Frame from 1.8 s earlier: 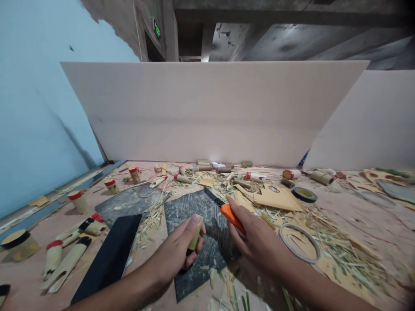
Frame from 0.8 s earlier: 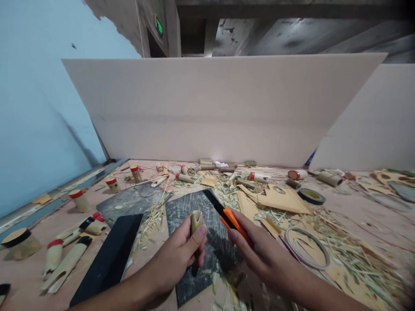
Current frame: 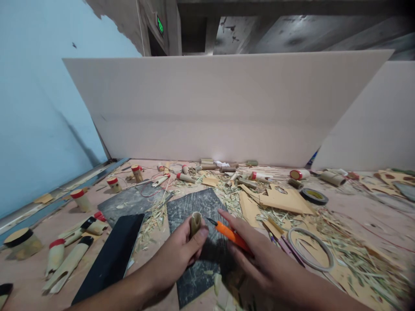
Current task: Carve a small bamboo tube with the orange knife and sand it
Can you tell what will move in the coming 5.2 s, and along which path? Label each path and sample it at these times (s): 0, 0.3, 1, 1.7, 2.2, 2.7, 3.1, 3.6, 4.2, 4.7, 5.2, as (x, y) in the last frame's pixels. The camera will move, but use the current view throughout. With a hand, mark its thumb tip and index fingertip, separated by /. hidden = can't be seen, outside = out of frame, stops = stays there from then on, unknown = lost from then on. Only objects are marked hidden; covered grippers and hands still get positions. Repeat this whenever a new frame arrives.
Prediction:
small green bamboo tube: (195, 225) (194, 227) (196, 229) (194, 225) (196, 227) (196, 227) (197, 225) (199, 224) (203, 224) (210, 234) (200, 224)
orange utility knife: (231, 235) (238, 238) (227, 249) (228, 231) (230, 239) (228, 248) (225, 248) (228, 251) (249, 278) (279, 249) (263, 247)
left hand: (209, 226)/(208, 233) (213, 234)/(207, 235) (210, 236)/(206, 219) (212, 224)/(198, 235) (216, 230)/(207, 231) (213, 233)/(212, 219) (209, 228)/(205, 213) (209, 229)/(197, 212) (212, 232)/(208, 228) (215, 242)/(214, 238) (209, 222)/(210, 233)
right hand: (233, 249)/(219, 213) (232, 242)/(220, 211) (224, 253)/(209, 230) (229, 236)/(220, 213) (227, 242)/(216, 233) (226, 238)/(212, 220) (219, 252)/(210, 222) (219, 254)/(209, 223) (220, 244)/(206, 244) (245, 214)/(258, 252) (238, 211)/(233, 221)

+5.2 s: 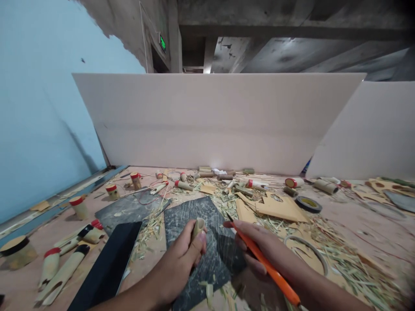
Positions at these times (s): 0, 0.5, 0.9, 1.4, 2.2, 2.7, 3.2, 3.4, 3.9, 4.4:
small green bamboo tube: (197, 231) (197, 232) (194, 236) (194, 233) (193, 233) (194, 231) (193, 228) (192, 230) (191, 233) (190, 237)
orange utility knife: (257, 254) (239, 246) (229, 253) (223, 251) (224, 256) (225, 253) (223, 252) (223, 251) (229, 242) (222, 254)
left hand: (205, 229)/(207, 240) (208, 232)/(208, 240) (218, 251)/(205, 238) (217, 255)/(200, 238) (207, 245)/(196, 232) (211, 243)/(198, 231) (208, 236)/(191, 239) (209, 237)/(189, 242) (213, 239)/(197, 242) (216, 243)/(205, 242)
right hand: (234, 218)/(229, 229) (225, 238)/(220, 222) (219, 258)/(207, 229) (220, 255)/(208, 257) (223, 264)/(209, 238) (225, 258)/(214, 234) (225, 260)/(214, 234) (226, 258)/(215, 234) (227, 247)/(217, 223) (220, 259)/(209, 233)

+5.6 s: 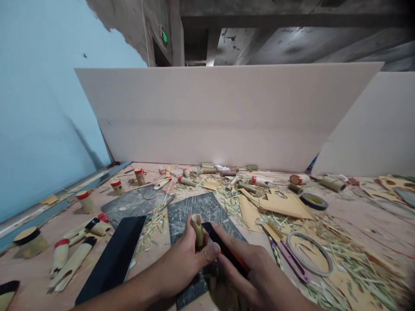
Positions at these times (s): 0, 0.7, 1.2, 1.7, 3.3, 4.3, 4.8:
orange utility knife: (228, 251) (236, 281) (273, 267) (250, 252) (237, 232) (233, 238) (226, 245)
left hand: (218, 240)/(207, 216) (214, 232)/(209, 228) unknown
right hand: (220, 260)/(209, 224) (215, 251)/(199, 237) (245, 224)/(233, 246) (231, 224)/(226, 224) (232, 236)/(225, 212) (227, 244)/(219, 219) (224, 253)/(216, 226)

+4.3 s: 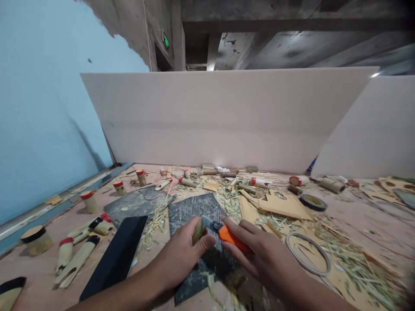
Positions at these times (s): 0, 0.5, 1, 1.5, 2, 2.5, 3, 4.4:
small green bamboo tube: (198, 231) (195, 236) (193, 223) (195, 230) (194, 228) (192, 228) (196, 231) (199, 231)
orange utility knife: (232, 238) (225, 244) (237, 226) (232, 240) (226, 247) (222, 242) (235, 227) (224, 250)
left hand: (216, 235)/(211, 233) (218, 237)/(206, 241) (208, 219)/(200, 233) (218, 240)/(205, 236) (219, 239)/(207, 225) (216, 228)/(208, 233) (217, 232)/(206, 240) (225, 249)/(214, 240)
right hand: (227, 243)/(219, 219) (224, 252)/(216, 226) (233, 229)/(228, 206) (230, 246)/(220, 215) (223, 252)/(212, 223) (220, 249)/(214, 222) (231, 231)/(225, 209) (221, 260)/(210, 229)

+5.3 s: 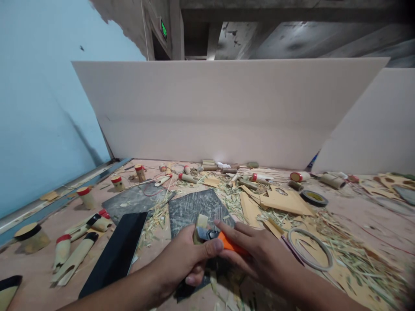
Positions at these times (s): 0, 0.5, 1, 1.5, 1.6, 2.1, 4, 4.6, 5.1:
small green bamboo tube: (201, 228) (198, 230) (201, 231) (201, 232) (200, 231) (202, 238) (200, 229) (198, 229) (202, 226)
orange utility knife: (228, 243) (234, 223) (232, 236) (232, 229) (235, 227) (231, 240) (225, 240) (225, 232) (239, 223)
left hand: (225, 238)/(213, 239) (221, 228)/(205, 243) (220, 233)/(213, 240) (222, 231)/(207, 248) (220, 228)/(207, 244) (224, 236)/(216, 245) (212, 234)/(200, 224) (215, 224)/(203, 244) (218, 219)/(213, 235)
right hand: (224, 251)/(214, 222) (227, 231)/(222, 209) (227, 242)/(218, 219) (228, 236)/(221, 213) (231, 230)/(224, 209) (226, 249)/(216, 225) (221, 250)/(213, 224) (225, 240)/(220, 217) (237, 228)/(230, 203)

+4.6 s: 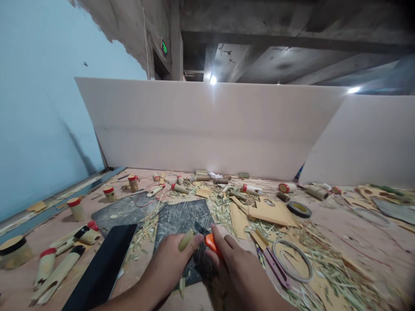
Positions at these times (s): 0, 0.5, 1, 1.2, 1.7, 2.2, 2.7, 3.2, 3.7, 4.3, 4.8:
small green bamboo tube: (186, 240) (190, 237) (192, 238) (194, 238) (190, 243) (190, 238) (191, 240) (190, 240) (199, 238) (187, 239) (188, 233)
orange utility knife: (213, 244) (224, 234) (226, 232) (225, 234) (224, 235) (222, 239) (215, 252) (217, 241) (226, 235) (229, 221) (226, 225)
left hand: (202, 235)/(191, 256) (205, 230)/(200, 247) unknown
right hand: (212, 252)/(209, 228) (222, 239)/(217, 214) (223, 237)/(219, 213) (222, 239)/(218, 215) (220, 241)/(216, 217) (220, 245)/(213, 218) (213, 260)/(203, 234) (217, 245)/(210, 225) (223, 238)/(216, 221) (227, 228)/(223, 216) (224, 233)/(218, 218)

